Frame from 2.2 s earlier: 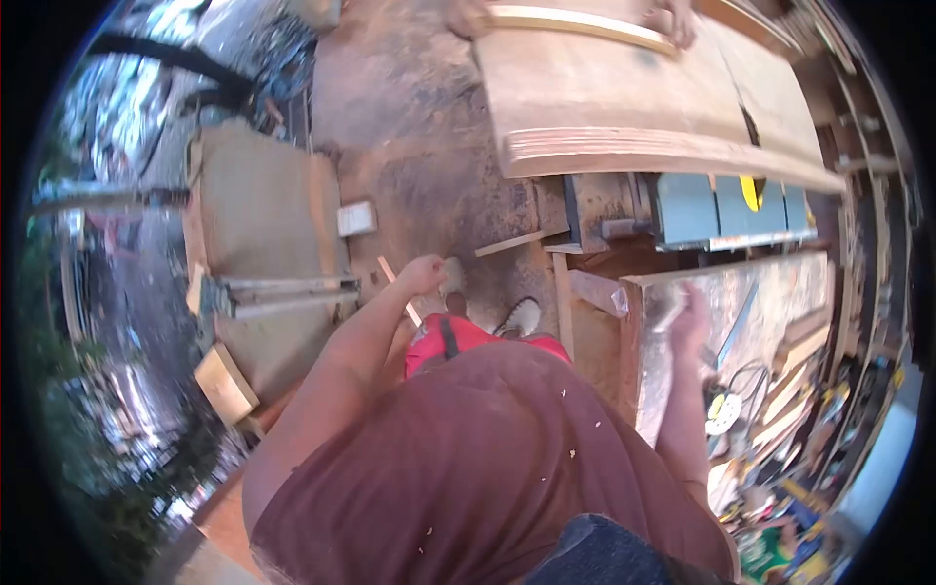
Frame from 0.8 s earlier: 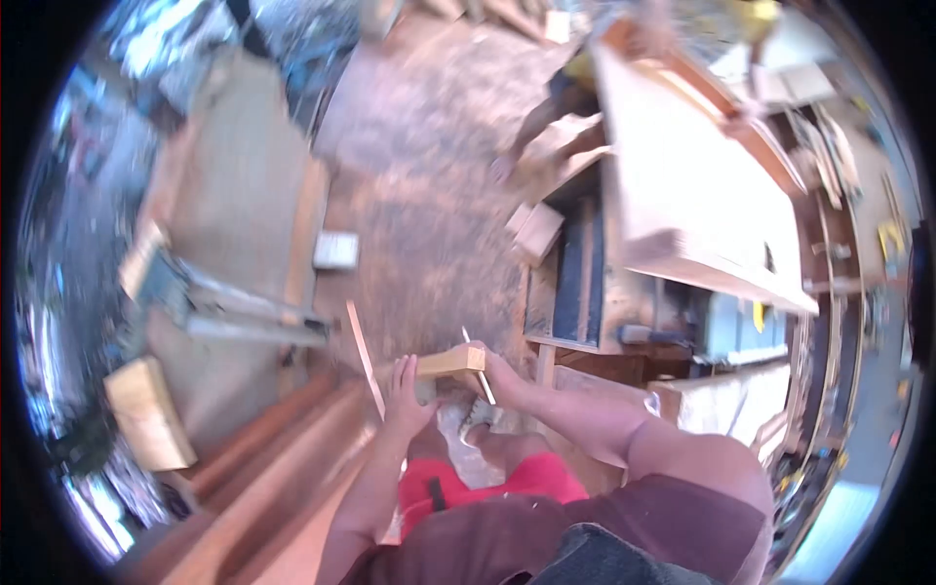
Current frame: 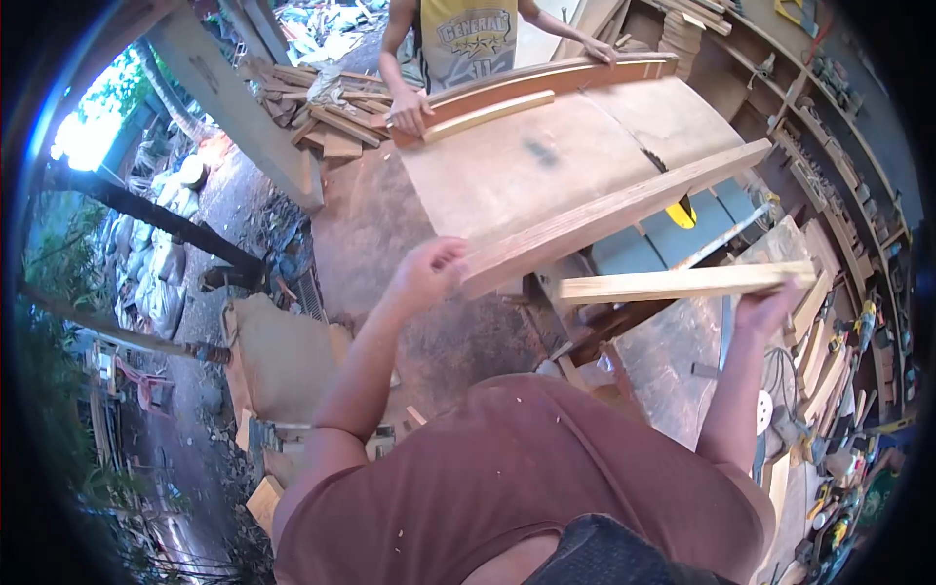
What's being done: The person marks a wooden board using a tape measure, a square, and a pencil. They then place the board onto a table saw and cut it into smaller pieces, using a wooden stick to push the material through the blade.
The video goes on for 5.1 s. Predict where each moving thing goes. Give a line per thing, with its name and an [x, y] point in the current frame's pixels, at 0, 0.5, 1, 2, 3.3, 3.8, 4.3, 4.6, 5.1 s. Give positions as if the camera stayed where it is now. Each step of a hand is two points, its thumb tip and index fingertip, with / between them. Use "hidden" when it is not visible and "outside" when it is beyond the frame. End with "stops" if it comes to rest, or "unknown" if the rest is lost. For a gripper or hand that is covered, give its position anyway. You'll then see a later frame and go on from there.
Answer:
pale wooden batten: [687, 282] [728, 282] [686, 257] [723, 277] [727, 236] [736, 295] [748, 285] stops
pale wooden board: [490, 113] [493, 106] [500, 111] [546, 83] [558, 98] [551, 101] stops
white pencil: [766, 291] [764, 275] [718, 258] [738, 285] [740, 259] [736, 286] [664, 157] [671, 166] [690, 174]
left hand: [465, 263]/[464, 242] [479, 131]/[474, 119] [470, 132]/[462, 124] [549, 99]/[540, 82] [557, 94]/[557, 90] [535, 192]/[534, 173] [551, 233]/[549, 236] [564, 237]/[557, 238] [573, 261]/[560, 231]
right hand: [787, 271]/[774, 256] [760, 242]/[749, 242] [708, 229]/[706, 239] [731, 257]/[728, 264] [732, 236]/[727, 249] [737, 274]/[744, 276] [663, 153]/[665, 155] [665, 155]/[673, 160] [683, 162]/[691, 169]

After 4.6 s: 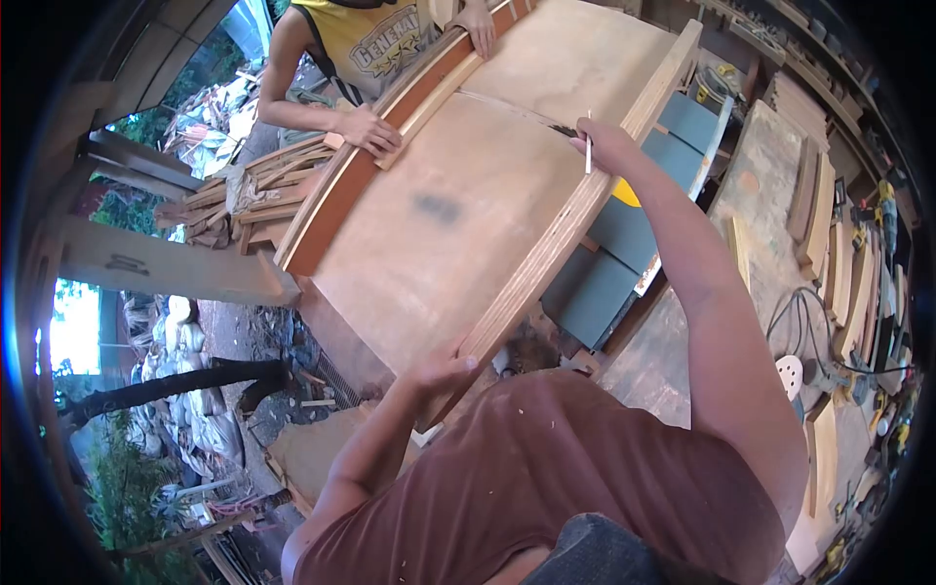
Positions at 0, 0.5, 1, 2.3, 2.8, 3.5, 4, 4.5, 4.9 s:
pale wooden batten: [739, 256] [739, 256] [739, 256] [785, 326] [788, 316] stops
plywood crosscut sled: [483, 183] [482, 187] [498, 191] [537, 214] [548, 223] [555, 222] [571, 228] [575, 233] [554, 225]
white pencil: [588, 146] [618, 146] [620, 300] [784, 313] [748, 339] [708, 344] [707, 343] [707, 344] [700, 334]
left hand: [474, 357]/[484, 321] [503, 359]/[480, 318] [527, 374]/[505, 338] [572, 420]/[564, 371] [610, 453]/[598, 401] [631, 422]/[613, 371] [654, 439]/[653, 387] [663, 443]/[661, 391] [644, 432]/[640, 379]
right hand: [574, 136]/[587, 135] [602, 136]/[615, 136] [613, 279]/[626, 266] [784, 310]/[795, 301] [740, 324]/[753, 313] [698, 333]/[710, 326] [699, 339]/[708, 335] [706, 334]/[711, 335] [694, 324]/[703, 324]

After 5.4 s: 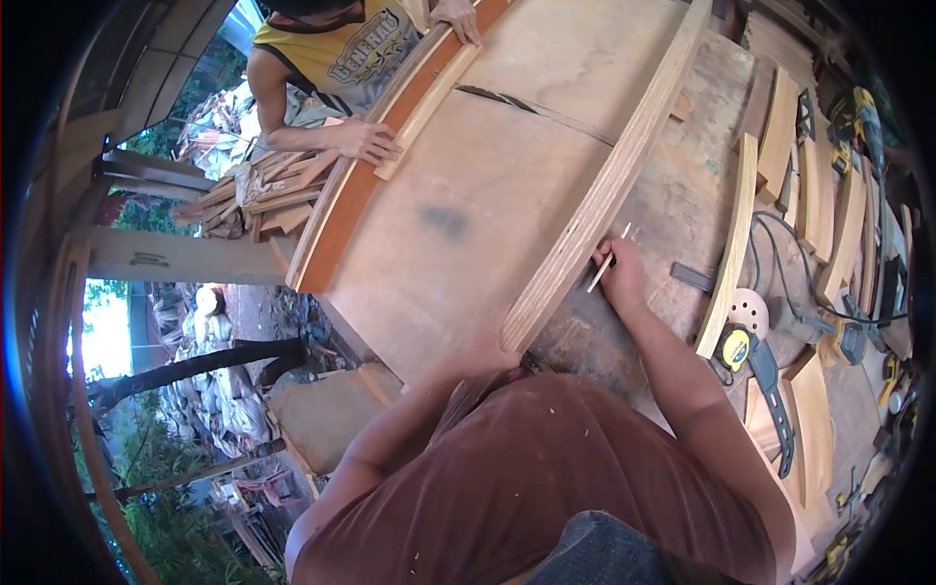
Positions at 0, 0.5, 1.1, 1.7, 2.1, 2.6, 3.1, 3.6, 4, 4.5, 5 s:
plywood crosscut sled: [490, 183] [499, 181] [512, 156] [514, 162] [508, 184] [508, 182] [503, 182] [503, 184] [508, 175] stops
white pencil: [608, 259] [614, 262] [650, 247] hidden hidden hidden hidden hidden hidden hidden hidden
left hand: [518, 353]/[517, 297] [526, 359]/[527, 299] [533, 365]/[545, 315] [523, 356]/[521, 302] [526, 358]/[528, 302] [528, 358]/[528, 295] [526, 358]/[525, 298] [523, 360]/[523, 313] [529, 354]/[527, 303] [529, 355]/[537, 306] [521, 352]/[528, 306]
right hand: [597, 250]/[607, 248] [604, 255]/[611, 248] [649, 240]/[655, 229] [876, 206]/[872, 203] [863, 189]/[856, 180] [801, 174]/[795, 162] [653, 178]/[658, 158] [656, 177]/[657, 158] [738, 236]/[742, 223] [768, 316]/[769, 307] [726, 276]/[753, 243]

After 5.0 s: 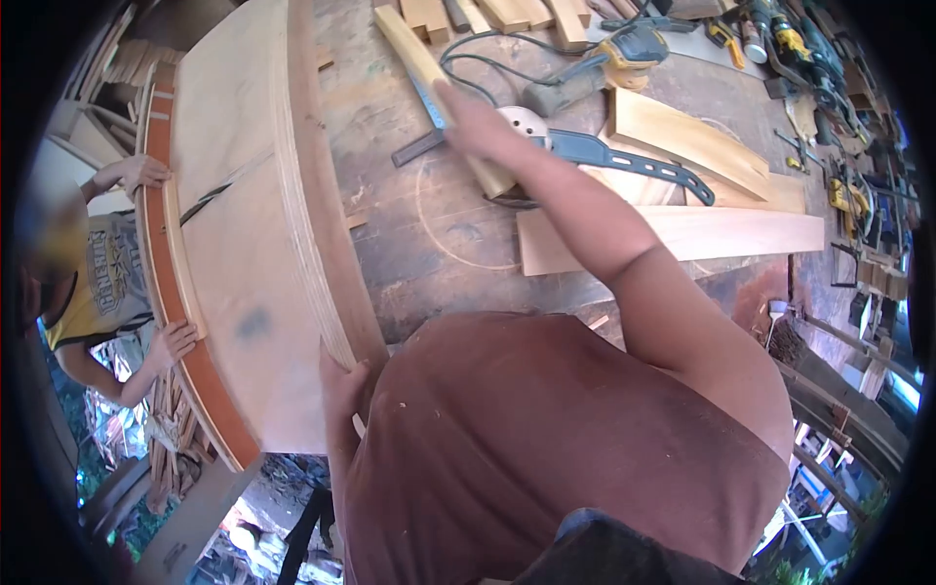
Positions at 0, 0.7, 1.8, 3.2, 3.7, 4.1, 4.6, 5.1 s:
pale wooden batten: [440, 99] [498, 25] stops
plywood crosscut sled: [256, 249] [260, 273] stops
left hand: [361, 361]/[336, 323] [334, 399]/[312, 374] [361, 450]/[364, 441] [246, 394]/[249, 386] [219, 402]/[222, 396] [190, 408]/[192, 412] [163, 365]/[166, 367] [168, 347]/[170, 349]
right hand: [448, 130]/[445, 80] [377, 294]/[373, 282] [400, 368]/[402, 356] [317, 452]/[333, 441] [206, 351]/[221, 337] [212, 294]/[232, 288] [216, 295]/[229, 296] [196, 362]/[207, 347]

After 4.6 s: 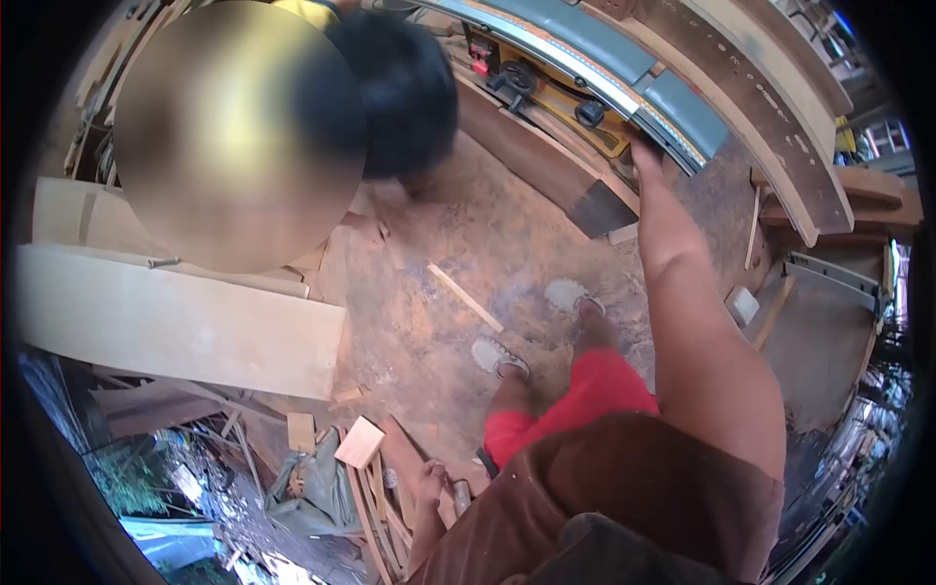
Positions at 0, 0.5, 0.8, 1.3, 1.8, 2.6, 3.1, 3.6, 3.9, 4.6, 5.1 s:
thin wooden push stick: [726, 28] [726, 28] [726, 28] [726, 28] [726, 28] [726, 28] [726, 28] [726, 28] [726, 28] [726, 28] outside
left hand: [442, 459]/[445, 460] [450, 406]/[450, 411] [543, 316]/[532, 311] [819, 260]/[816, 241] [854, 172]/[846, 152] [825, 100]/[816, 91] [805, 82]/[798, 74] [795, 75]/[788, 67] [790, 78]/[793, 76] [779, 76]/[789, 94] [764, 21]/[763, 31]
right hand: [624, 121]/[640, 115] [617, 292]/[616, 255] [718, 327]/[707, 300] [839, 278]/[833, 259] [868, 163]/[858, 146] [815, 33]/[804, 23] [791, 16]/[783, 12] outside outside outside outside

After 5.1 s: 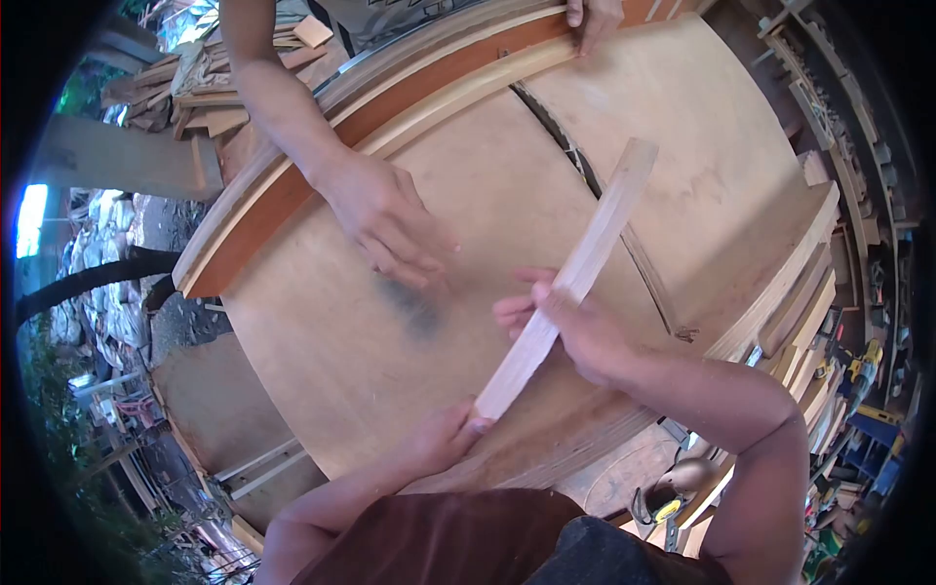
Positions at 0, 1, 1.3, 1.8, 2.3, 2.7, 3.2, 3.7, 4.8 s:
thin wooden push stick: [569, 285] [598, 107] [593, 114] [595, 121] [592, 119] [587, 122] [571, 110] [577, 110] [567, 110]
left hand: [487, 421]/[479, 415] [507, 412]/[499, 407] [506, 415]/[500, 408] [503, 415]/[498, 409] [502, 416]/[498, 410] [502, 412]/[497, 407] [502, 413]/[494, 407] [398, 319]/[388, 309] [338, 181]/[322, 167]
right hand: [541, 279]/[522, 266] [651, 147]/[648, 158] [657, 145]/[654, 145] [652, 144]/[653, 143] [649, 147]/[644, 142] [639, 150]/[638, 150] [614, 136]/[614, 137] [624, 139]/[621, 136] [611, 137]/[609, 132]

